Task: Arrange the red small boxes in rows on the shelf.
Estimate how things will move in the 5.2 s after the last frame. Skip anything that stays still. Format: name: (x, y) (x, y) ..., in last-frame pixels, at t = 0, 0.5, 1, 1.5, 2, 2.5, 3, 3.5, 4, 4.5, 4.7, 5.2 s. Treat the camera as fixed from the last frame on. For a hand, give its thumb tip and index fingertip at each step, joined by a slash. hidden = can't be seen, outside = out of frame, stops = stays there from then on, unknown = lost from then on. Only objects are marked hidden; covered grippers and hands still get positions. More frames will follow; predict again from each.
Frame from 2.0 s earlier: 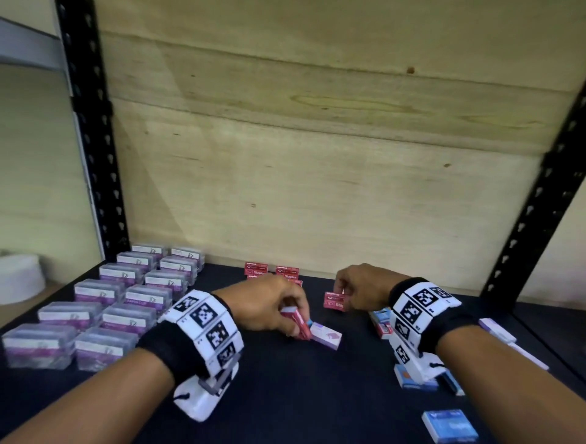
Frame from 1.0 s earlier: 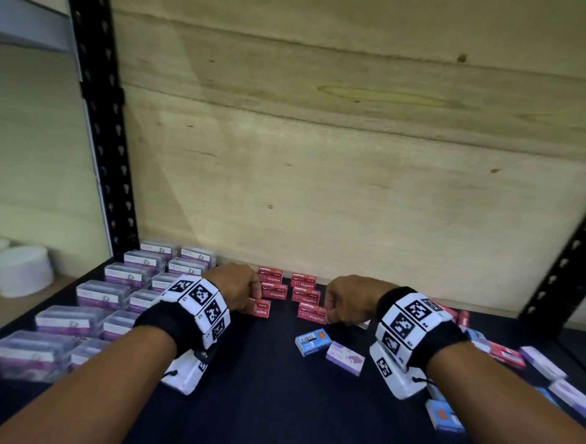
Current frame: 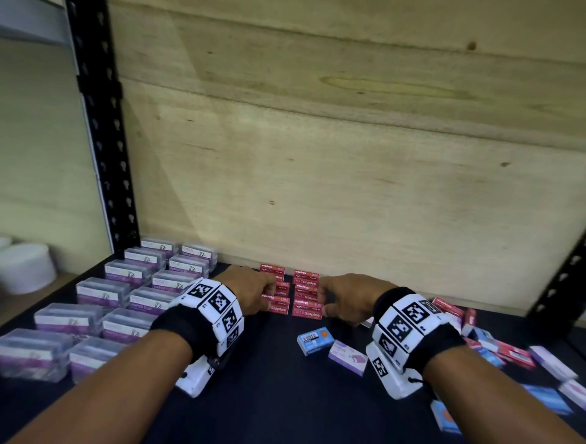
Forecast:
small blue staples box: (315, 341) (315, 341) (319, 338) (333, 343) (400, 378) stops
small white and purple box: (348, 357) (348, 357) (345, 356) (388, 340) (544, 342) (546, 346) (547, 350) stops
small red staples box: (470, 320) (470, 320) (470, 320) (470, 320) (470, 320) (470, 320) (470, 320) (468, 317) (467, 309) (419, 295) (399, 307) (325, 326)
small red staples box: (516, 354) (516, 354) (516, 354) (516, 354) (516, 354) (516, 354) (510, 351) (507, 332) (507, 327) (480, 303) (459, 297) (382, 315)
left hand: (273, 302)/(271, 292) (273, 314)/(264, 281) (316, 354)/(298, 337) (332, 356)/(323, 342) (402, 390)/(393, 368) (402, 362)/(388, 346) (445, 314)/(439, 303) (465, 331)/(475, 306) (469, 330)/(468, 302) (439, 311)/(416, 294) (413, 314)/(385, 302) (318, 329)/(310, 319)
right hand: (322, 309)/(321, 303) (324, 314)/(328, 301) (354, 365)/(357, 349) (402, 354)/(402, 338) (557, 358)/(580, 360) (528, 342)/(542, 345) (526, 373)/(511, 350) (517, 351)/(517, 338) (510, 344)/(515, 336) (488, 303)/(490, 314) (464, 287)/(477, 307) (394, 312)/(391, 315)

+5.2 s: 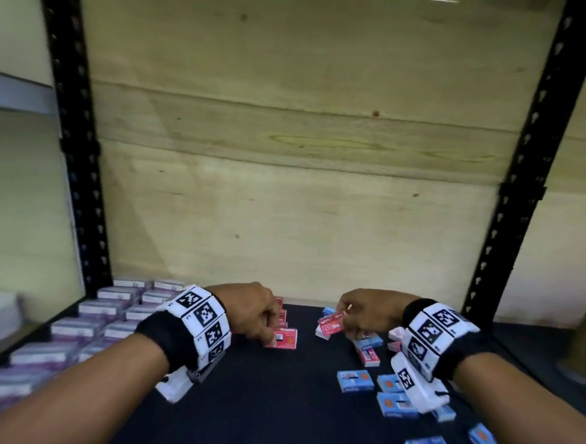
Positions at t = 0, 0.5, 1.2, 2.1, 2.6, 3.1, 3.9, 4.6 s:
small red staples box: (283, 338) (226, 355) (225, 372) (223, 378) (221, 365) (225, 352) (234, 344) (233, 344)
small red staples box: (331, 324) (295, 345) (291, 349) (280, 349) (282, 349) (273, 348) stops
left hand: (277, 341)/(271, 334) (221, 365)/(227, 348) (216, 398)/(233, 366) (213, 381)/(235, 362) (210, 373)/(217, 361) (214, 358)/(220, 341) (223, 340)/(228, 331) (227, 347)/(230, 327)
right hand: (341, 320)/(339, 323) (307, 346)/(304, 352) (301, 352)/(302, 350) (286, 352)/(291, 343) (298, 343)/(295, 343) (288, 347)/(289, 350) (294, 342)/(288, 343) (287, 343)/(287, 349)

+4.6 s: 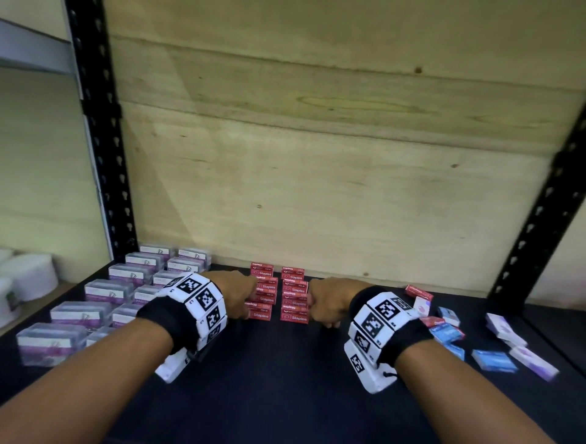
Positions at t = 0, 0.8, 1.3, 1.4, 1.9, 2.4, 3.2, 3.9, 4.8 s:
small red staples box: (431, 321) (431, 321) (431, 321) (431, 321) (431, 321) (432, 319) (426, 304) (327, 315) (294, 355)
small red staples box: (418, 293) (418, 293) (418, 293) (418, 293) (418, 293) (426, 295) (434, 291) (407, 307) (342, 350)
left hand: (253, 313)/(255, 294) (383, 318)/(377, 312) (397, 323)/(380, 307) (397, 318)/(379, 303) (399, 306)/(389, 290) (424, 328)/(420, 314) (417, 301)/(412, 296) (322, 325)/(327, 323) (278, 348)/(314, 344)
right hand: (312, 313)/(311, 319) (451, 304)/(448, 304) (441, 299)/(443, 297) (437, 296)/(439, 298) (440, 294)/(406, 279) (441, 301)/(415, 286) (446, 306)/(425, 281) (407, 317)/(406, 306) (350, 356)/(350, 349)

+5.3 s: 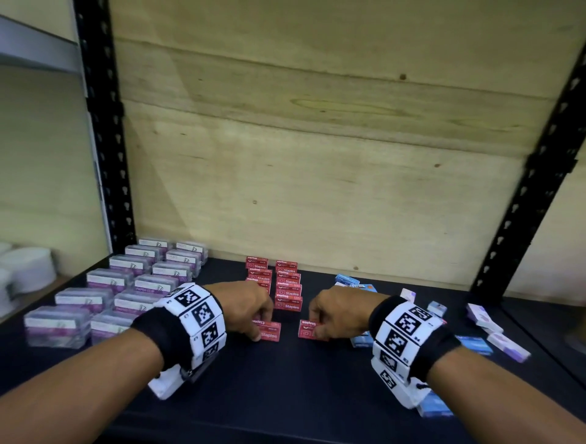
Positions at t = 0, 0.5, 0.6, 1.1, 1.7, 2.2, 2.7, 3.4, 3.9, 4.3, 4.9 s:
small red staples box: (266, 330) (256, 325) (254, 324) (245, 314) stops
small red staples box: (310, 330) (305, 328) (305, 328) (296, 323) (285, 317) stops
small blue staples box: (428, 319) (428, 319) (428, 319) (428, 319) (428, 319) (431, 321) (434, 323) (494, 335) stops
left hand: (263, 337)/(268, 322) (249, 332)/(250, 318) (248, 326)/(249, 316) (238, 316)/(237, 306) (237, 318)/(243, 302) (302, 291)/(302, 279) (376, 308)/(393, 302) (377, 314)/(388, 311) (376, 316)/(387, 313) (378, 316)/(389, 311) (389, 308)/(382, 312)
right hand: (314, 334)/(317, 330) (322, 337)/(321, 321) (323, 332)/(321, 322) (304, 323)/(305, 319) (293, 315)/(297, 312) (370, 297)/(366, 294) (447, 326)/(429, 314) (514, 353)/(494, 333) (456, 317)/(428, 303) (447, 314)/(431, 299) (447, 331)/(433, 315)

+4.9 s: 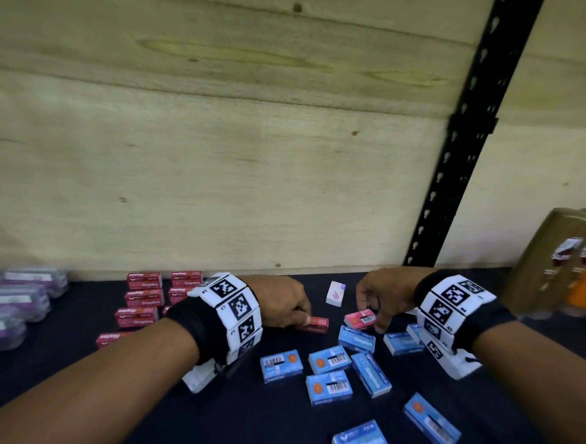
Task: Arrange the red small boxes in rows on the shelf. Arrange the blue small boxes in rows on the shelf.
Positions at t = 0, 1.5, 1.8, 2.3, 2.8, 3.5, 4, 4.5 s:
small red staples box: (313, 324) (102, 371) (79, 412) (85, 411) (87, 412) (93, 403) (93, 403) (96, 400)
small red staples box: (361, 319) (193, 368) (176, 392) (169, 394) (169, 392) (164, 390) (164, 388) (159, 390)
left hand: (310, 318)/(306, 321) (89, 362)/(100, 359) (61, 413)/(78, 403) (53, 428)/(54, 407) (60, 415)/(60, 403) (68, 404)/(66, 395) (74, 411)/(68, 382) (180, 324)/(166, 322)
right hand: (378, 331)/(364, 311) (195, 367)/(204, 365) (180, 389)/(195, 389) (174, 406)/(188, 397) (176, 397)/(177, 390) (168, 394)/(169, 389) (174, 409)/(177, 386) (294, 297)/(290, 286)

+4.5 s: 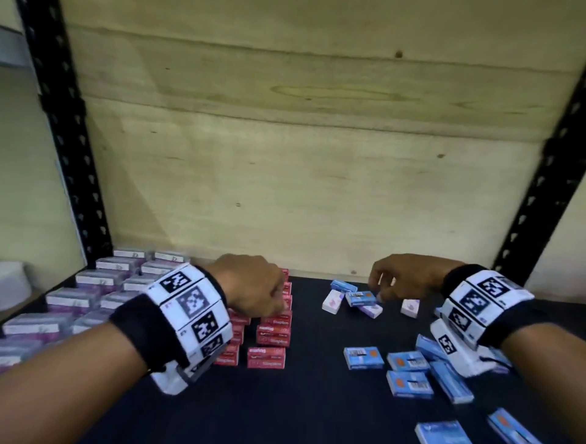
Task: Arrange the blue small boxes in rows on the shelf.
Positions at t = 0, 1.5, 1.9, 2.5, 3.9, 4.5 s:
small blue staples box: (361, 298) (383, 291) (384, 294) (384, 290) (372, 283) (368, 285)
left hand: (290, 303)/(277, 301) (333, 296)/(333, 290) (339, 281)/(362, 275) (336, 292)/(344, 273) (325, 281)/(321, 273) (339, 280)/(336, 272)
right hand: (377, 299)/(372, 289) (391, 295)/(397, 293) (394, 309)/(390, 291) (394, 298)/(388, 293) (369, 281)/(369, 277) (370, 287)/(371, 283)

